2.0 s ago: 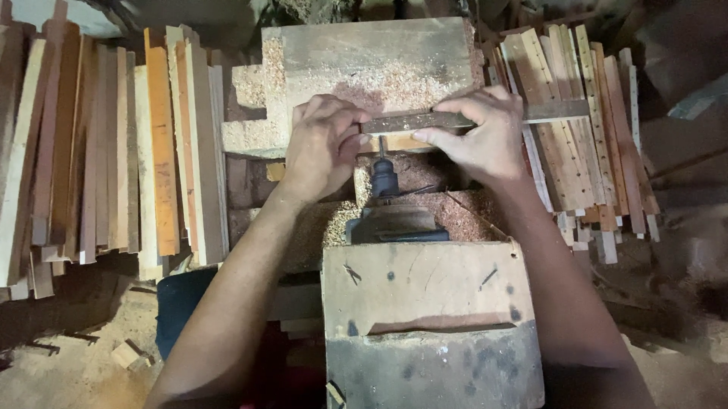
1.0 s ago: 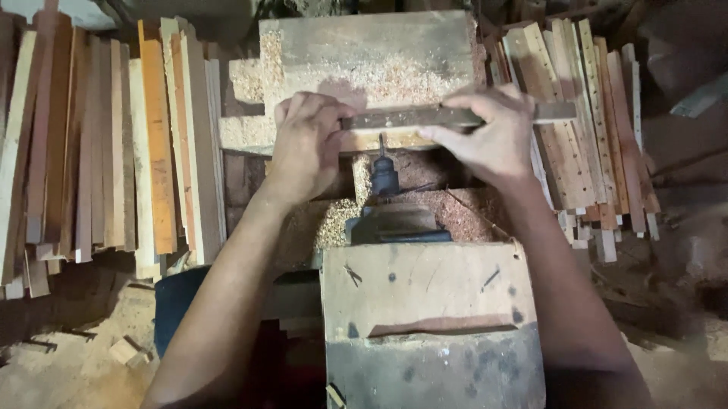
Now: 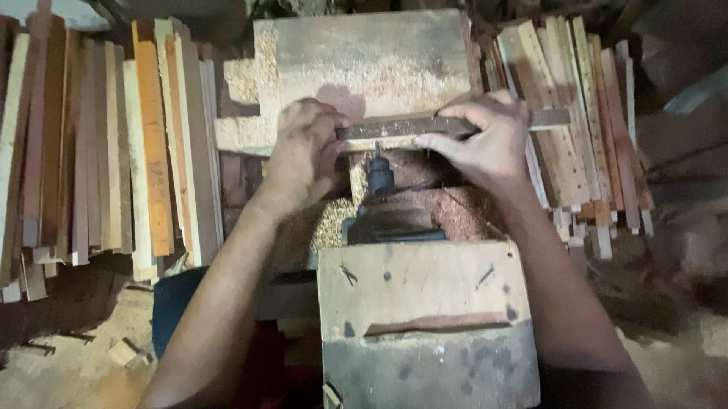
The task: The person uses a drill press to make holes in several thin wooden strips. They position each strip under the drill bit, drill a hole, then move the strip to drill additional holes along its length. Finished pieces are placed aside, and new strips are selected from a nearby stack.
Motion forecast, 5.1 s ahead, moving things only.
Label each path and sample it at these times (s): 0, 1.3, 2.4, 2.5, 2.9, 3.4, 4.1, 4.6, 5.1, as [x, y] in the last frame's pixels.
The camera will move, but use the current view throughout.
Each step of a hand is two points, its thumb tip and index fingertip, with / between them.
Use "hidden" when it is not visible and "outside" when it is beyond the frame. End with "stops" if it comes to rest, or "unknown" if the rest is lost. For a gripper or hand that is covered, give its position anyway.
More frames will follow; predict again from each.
pale wooden strip with a dark side: [452, 125] [430, 113] [414, 114] [396, 113] [392, 117] [389, 125] [369, 118] [370, 116] [352, 120]
left hand: [339, 146]/[349, 127] [342, 140]/[341, 121] [329, 141]/[342, 119] [341, 139]/[346, 112] [342, 137]/[345, 118] [348, 140]/[345, 122] [316, 141]/[319, 119] [330, 148]/[337, 115] [348, 136]/[344, 116]
right hand: [423, 141]/[443, 120] [422, 132]/[441, 99] [422, 132]/[442, 108] [410, 128]/[431, 106] [406, 130]/[426, 109] [407, 137]/[427, 116] [419, 131]/[434, 107] [419, 129]/[434, 113] [396, 136]/[411, 109]

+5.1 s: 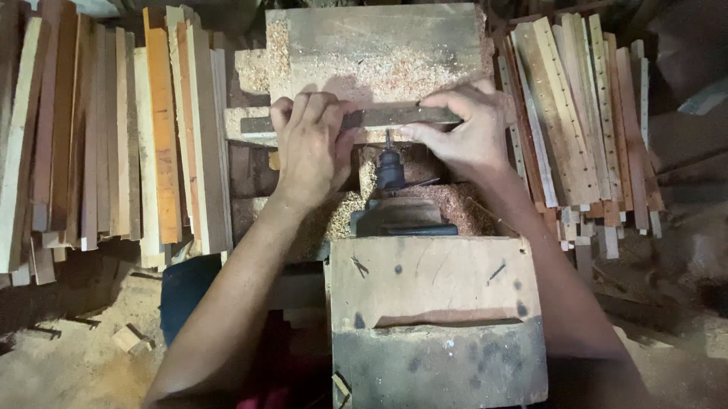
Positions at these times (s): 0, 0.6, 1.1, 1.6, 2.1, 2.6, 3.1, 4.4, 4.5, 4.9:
pale wooden strip with a dark side: [359, 118] [339, 116] [340, 129] [320, 119] [320, 129] [300, 121] [289, 120] [281, 137] [281, 128] [402, 102]
left hand: [355, 134]/[352, 114] [326, 131]/[324, 112] [335, 144]/[329, 123] [358, 135]/[352, 111] [361, 141]/[350, 120] [350, 134]/[348, 112] [341, 133]/[336, 110] [355, 141]/[348, 122] [352, 137]/[349, 118] [303, 117]/[296, 86]
right hand: [404, 135]/[420, 108] [423, 126]/[438, 103] [418, 138]/[436, 114] [403, 133]/[418, 108] [402, 141]/[418, 113] [411, 130]/[419, 107] [411, 123]/[412, 101] [406, 140]/[407, 119] [405, 130]/[406, 112] [520, 83]/[513, 103]

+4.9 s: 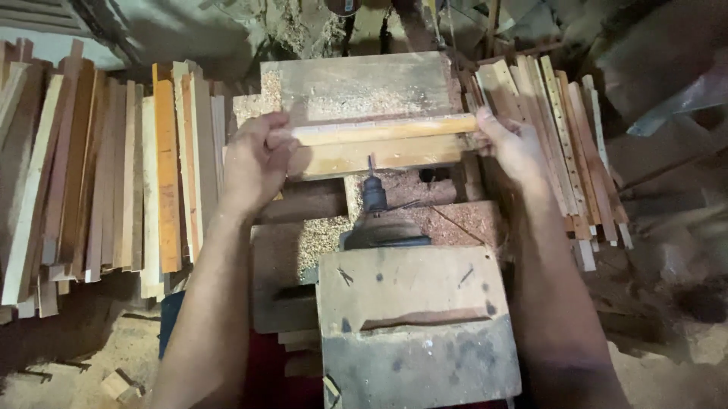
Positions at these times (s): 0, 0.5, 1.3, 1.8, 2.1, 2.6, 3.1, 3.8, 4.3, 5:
pale wooden strip with a dark side: [381, 130] [400, 126] [441, 119] [544, 139] [534, 146] hidden hidden hidden hidden [552, 150]
orange wooden strip: [167, 175] [167, 175] [167, 175] [167, 175] [167, 175] [167, 175] [160, 168] [150, 175] [421, 123] [456, 137]
left hand: [294, 145]/[288, 119] [302, 129]/[303, 121] [375, 166]/[382, 143] [531, 191]/[544, 162] [543, 205]/[556, 169] [321, 146]/[315, 130] [189, 244]/[169, 241] [51, 248]/[69, 233] [318, 157]/[319, 139] [357, 156]/[361, 140]
right hand: [480, 110]/[477, 128] [507, 100]/[502, 134] [460, 111]/[456, 110] [570, 117]/[567, 120] [543, 140]/[541, 140] [482, 145]/[480, 130] [211, 210]/[196, 193] [156, 214]/[130, 194] [397, 144]/[388, 116] [408, 151]/[414, 133]

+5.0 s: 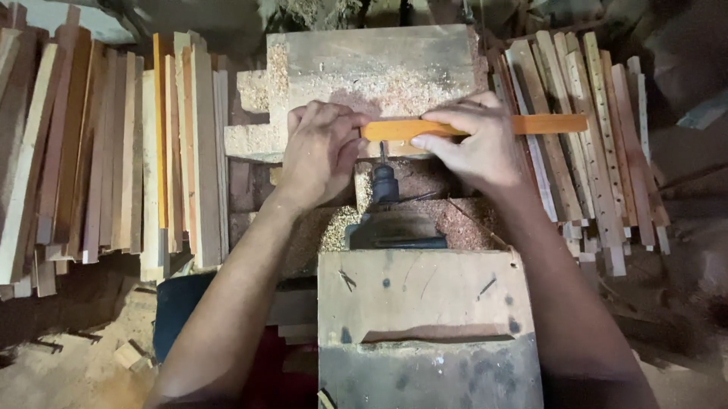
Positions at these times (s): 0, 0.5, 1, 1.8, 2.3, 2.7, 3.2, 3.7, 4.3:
orange wooden strip: [474, 127] [473, 130] [473, 137] [456, 132] [446, 129] [436, 135] [436, 141] [423, 134] [423, 142]
left hand: [361, 145]/[366, 127] [364, 147]/[366, 131] [363, 152]/[365, 137] [360, 145]/[356, 130] [341, 149]/[341, 130] [340, 151]/[337, 134] [341, 154]/[336, 137] [353, 149]/[350, 131] [354, 157]/[349, 139]
right hand: [418, 142]/[426, 122] [420, 144]/[428, 124] [420, 150]/[428, 130] [400, 145]/[408, 126] [419, 143]/[431, 119] [421, 148]/[432, 124] [421, 152]/[432, 132] [408, 145]/[418, 128] [405, 153]/[419, 130]

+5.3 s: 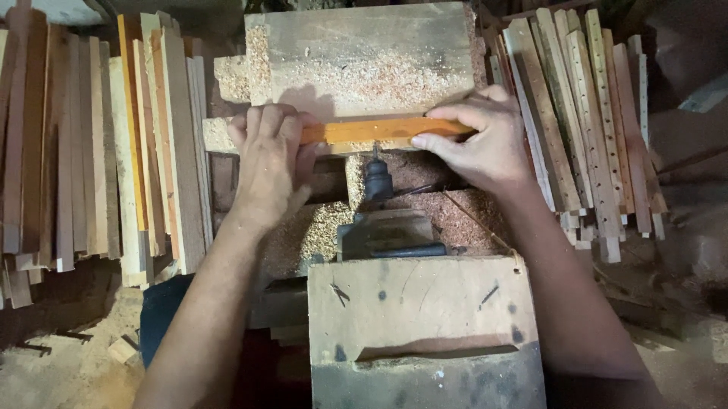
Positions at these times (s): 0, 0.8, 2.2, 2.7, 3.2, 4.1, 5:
orange wooden strip: [384, 128] [369, 128] [345, 129] [329, 129] [322, 129] [304, 138] [283, 131]
left hand: [311, 160]/[312, 128] [344, 143]/[334, 122] [342, 145]/[328, 123] [341, 143]/[334, 123] [326, 142]/[321, 124] [341, 146]/[333, 128] [345, 141]/[339, 121]
right hand: [415, 141]/[430, 118] [400, 138]/[413, 118] [409, 138]/[423, 112] [407, 136]/[415, 115] [403, 138]/[411, 110] [393, 144]/[402, 120] [395, 137]/[400, 114]

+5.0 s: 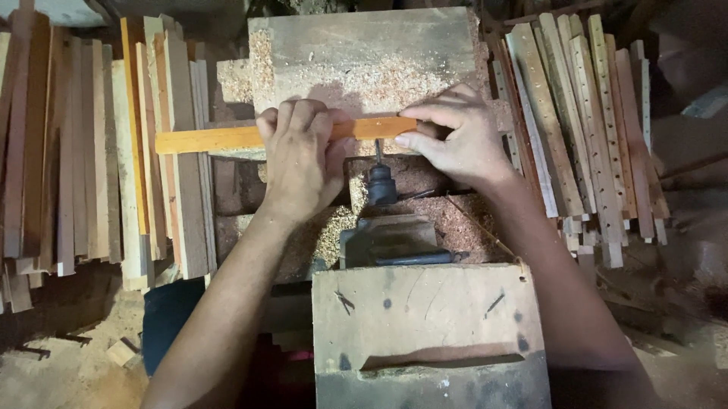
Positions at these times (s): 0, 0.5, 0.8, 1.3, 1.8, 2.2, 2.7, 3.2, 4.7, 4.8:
orange wooden strip: [287, 134] [288, 142] [270, 136] [265, 136] [265, 140] [128, 68] [420, 115] [478, 119] [460, 124] [459, 122]
left hand: [348, 144]/[343, 124] [345, 149]/[344, 133] [343, 141]/[344, 124] [343, 144]/[339, 124] [345, 146]/[340, 128] [153, 53]/[152, 68] [293, 116]/[227, 65] [357, 144]/[356, 121] [352, 145]/[351, 127] [352, 146]/[349, 128]
right hand: [399, 140]/[404, 118] [402, 147]/[407, 126] [398, 138]/[399, 119] [397, 140]/[395, 120] [397, 146]/[398, 125] [424, 106]/[428, 69] [441, 137]/[440, 107] [419, 140]/[427, 116] [411, 142]/[422, 113] [412, 143]/[423, 113]

